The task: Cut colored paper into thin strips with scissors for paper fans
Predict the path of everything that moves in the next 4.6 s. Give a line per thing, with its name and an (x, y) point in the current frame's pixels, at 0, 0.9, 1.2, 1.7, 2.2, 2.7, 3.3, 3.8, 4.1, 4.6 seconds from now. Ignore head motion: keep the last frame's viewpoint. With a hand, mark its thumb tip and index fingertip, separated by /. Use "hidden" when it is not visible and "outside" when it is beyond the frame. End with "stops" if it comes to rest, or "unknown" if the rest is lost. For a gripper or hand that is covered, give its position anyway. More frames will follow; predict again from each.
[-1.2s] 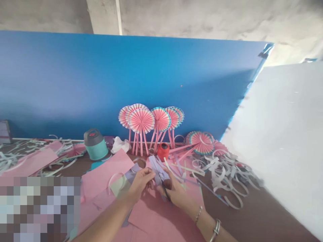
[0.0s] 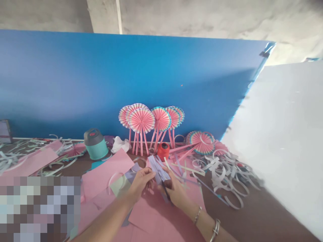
lavender paper strip: (157, 174) (157, 177) (157, 177) (152, 172) (148, 167) (143, 164) stops
left hand: (157, 172)/(153, 178) (155, 169)/(153, 176) (156, 169)/(153, 176) (149, 164)/(148, 172) (149, 165)/(148, 172) (142, 161)/(143, 167) stops
right hand: (158, 186)/(161, 170) (158, 187)/(160, 171) (159, 187)/(161, 170) (161, 189)/(161, 172) (162, 187)/(161, 172) (163, 194)/(160, 188) (162, 197)/(161, 191) stops

